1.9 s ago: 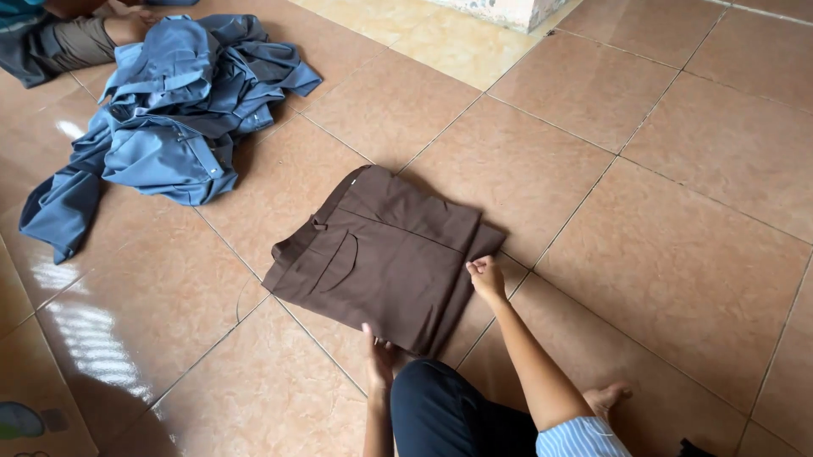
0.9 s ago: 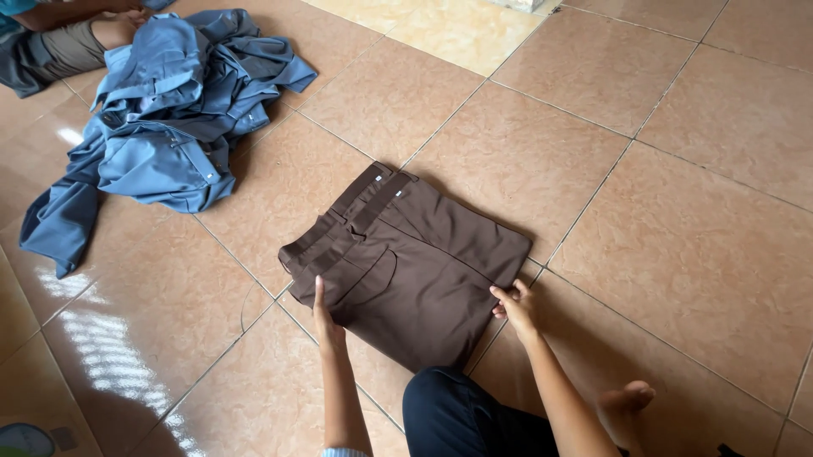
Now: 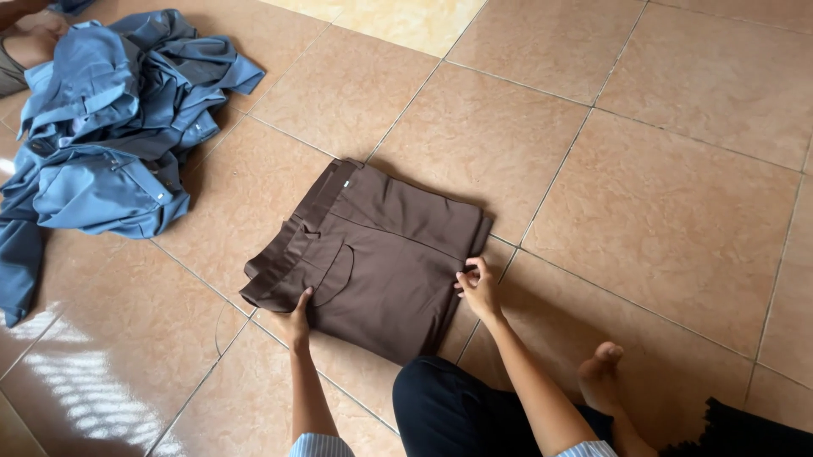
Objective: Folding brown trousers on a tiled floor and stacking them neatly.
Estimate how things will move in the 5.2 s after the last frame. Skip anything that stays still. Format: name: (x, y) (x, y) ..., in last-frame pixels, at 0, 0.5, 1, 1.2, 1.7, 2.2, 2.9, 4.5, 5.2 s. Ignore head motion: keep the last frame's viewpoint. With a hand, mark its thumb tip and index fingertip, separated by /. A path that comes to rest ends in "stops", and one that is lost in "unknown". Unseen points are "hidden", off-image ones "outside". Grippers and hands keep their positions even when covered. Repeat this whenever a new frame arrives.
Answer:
brown trousers: (368, 260) (595, 344) stops
left hand: (316, 284)/(279, 285) (308, 289)/(257, 313) (359, 170)/(333, 156) (448, 129)/(434, 108) (709, 279)/(719, 256) (799, 320)/outside (702, 358)/(666, 317) (687, 335)/(707, 328) (705, 325)/(734, 317)
right hand: (459, 273)/(468, 260) (615, 281)/(604, 274) outside outside outside outside outside outside outside

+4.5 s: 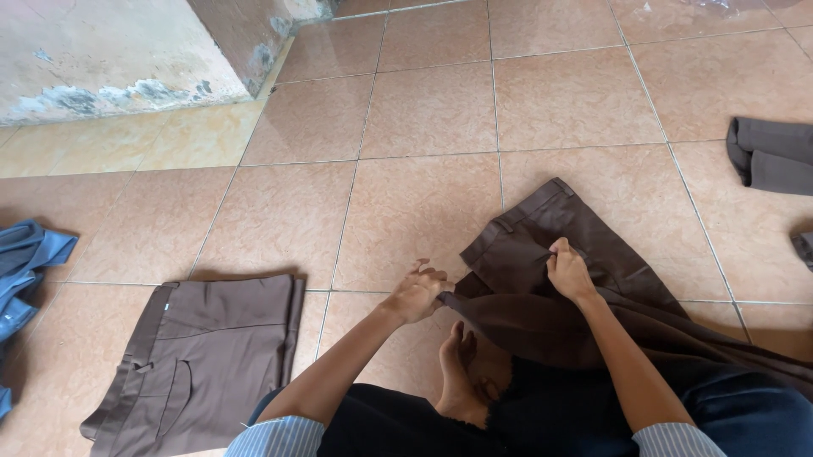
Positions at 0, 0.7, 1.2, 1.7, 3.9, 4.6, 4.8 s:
brown trousers: (578, 305) (561, 295) (536, 276) (482, 298) (473, 166) (471, 258) (469, 262)
left hand: (440, 305)/(450, 294) (441, 293)/(453, 278) (356, 209)/(345, 204) (234, 265)/(239, 253) (194, 199)/(195, 196) (265, 274)/(259, 286) (265, 281)/(233, 277)
right hand: (553, 256)/(554, 251) (493, 263)/(484, 256) (507, 257)/(500, 245) (500, 331)/(501, 307) (712, 183)/(710, 184) (572, 324)/(566, 311) (563, 295)/(570, 285)

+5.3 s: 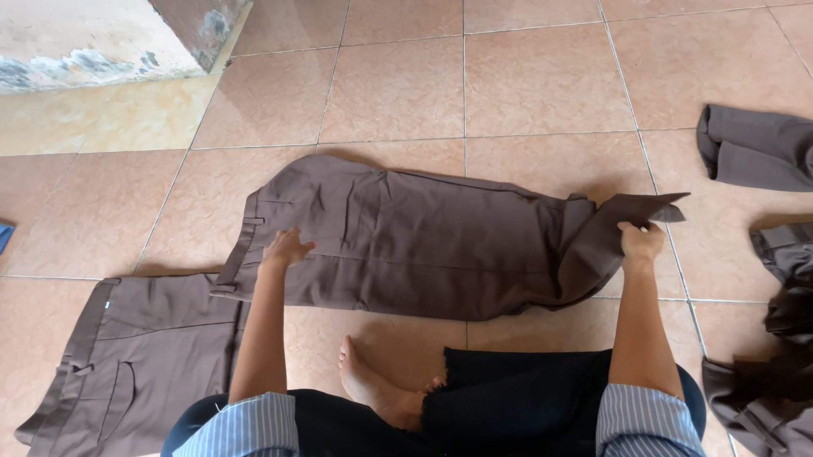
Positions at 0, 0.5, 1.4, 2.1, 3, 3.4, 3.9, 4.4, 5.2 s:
brown trousers: (432, 244) (394, 238) (390, 242) (486, 237) (468, 262) (468, 274) (474, 272) (458, 268) (458, 268)
left hand: (318, 245)/(297, 241) (422, 254)/(409, 244) (426, 268)/(429, 255) (274, 295)/(247, 323) (265, 315)/(259, 317) (260, 312)/(250, 329) (271, 313)/(242, 341) (265, 314)/(262, 327) (278, 307)/(280, 315)
right hand: (621, 225)/(631, 230) (471, 293)/(452, 273) (503, 218)/(502, 218) (780, 230)/(789, 224) (763, 312)/(778, 314) (772, 269)/(780, 267) (740, 299)/(765, 301) (606, 215)/(615, 193) (316, 175)/(329, 152)

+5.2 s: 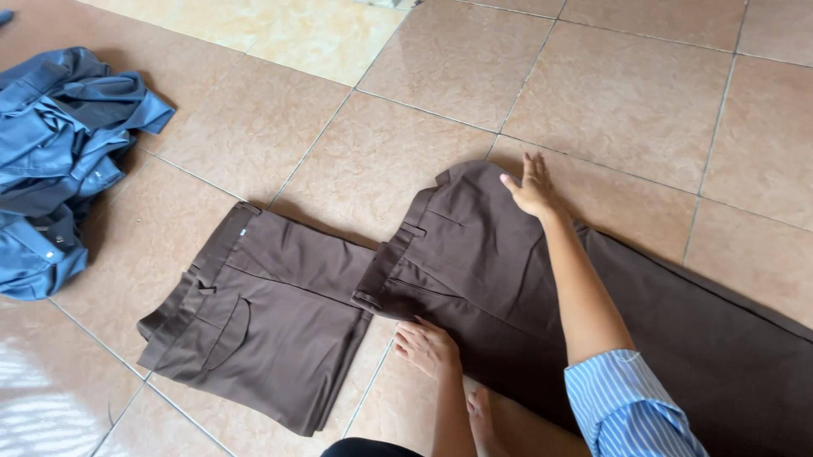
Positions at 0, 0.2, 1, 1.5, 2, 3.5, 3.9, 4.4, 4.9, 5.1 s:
brown trousers: (597, 317) (589, 303) (622, 344) stops
left hand: (417, 317)/(413, 324) (419, 315)/(412, 323) (420, 312)/(419, 322) (416, 309)/(413, 319) (413, 301)/(396, 315) (638, 394)/(632, 352) (638, 397)/(636, 356) stops
right hand: (508, 178)/(532, 155) (472, 171)/(497, 152) (506, 250)/(520, 219) (569, 295)/(567, 261) outside/(750, 445) outside outside outside outside outside

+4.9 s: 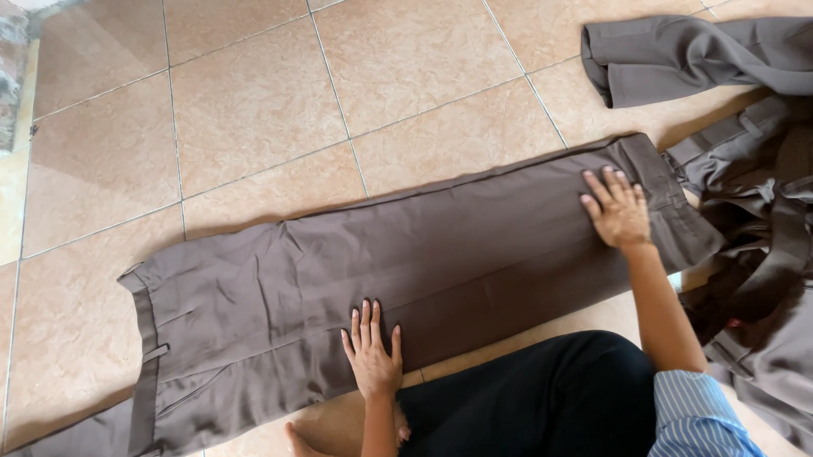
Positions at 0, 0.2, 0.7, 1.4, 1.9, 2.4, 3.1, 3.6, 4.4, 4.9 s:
brown trousers: (419, 282) (419, 282) (413, 284) (406, 285) (414, 287) (419, 281) (414, 284) (349, 304) (326, 307) (325, 302)
right hand: (578, 204)/(581, 179) (639, 196)/(671, 175) (672, 225)/(696, 213) (660, 240)/(663, 237) (680, 230)/(717, 209) (565, 261)/(563, 231) (655, 220)/(699, 225) (506, 206)/(523, 185) (405, 312)/(395, 284) (457, 282)/(463, 256)

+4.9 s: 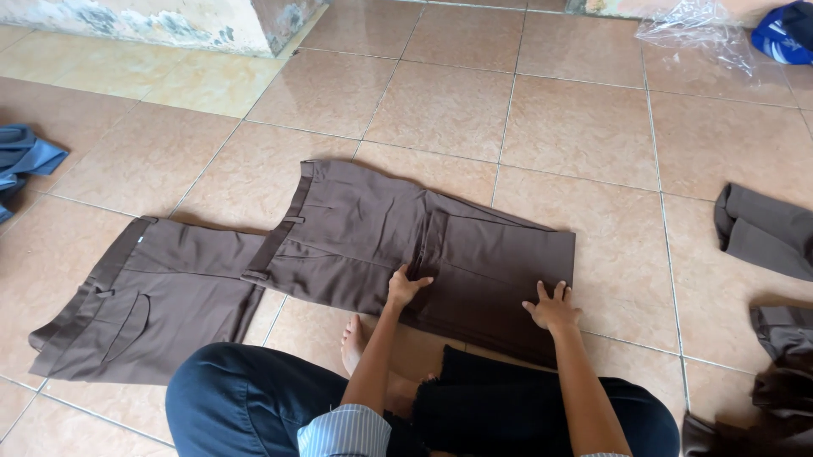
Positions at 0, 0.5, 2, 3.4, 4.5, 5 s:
brown trousers: (413, 260) (416, 253) (396, 251) (460, 265) (488, 259) (493, 276)
left hand: (429, 276)/(414, 264) (433, 287)/(419, 257) (324, 251)/(303, 258) (392, 238)/(386, 231) (427, 271)/(392, 258) (432, 272)/(419, 266)
right hand: (527, 298)/(541, 285) (553, 296)/(567, 290) (453, 299)/(469, 283) (526, 264)/(538, 244) (539, 286)/(565, 272) (537, 293)/(551, 301)

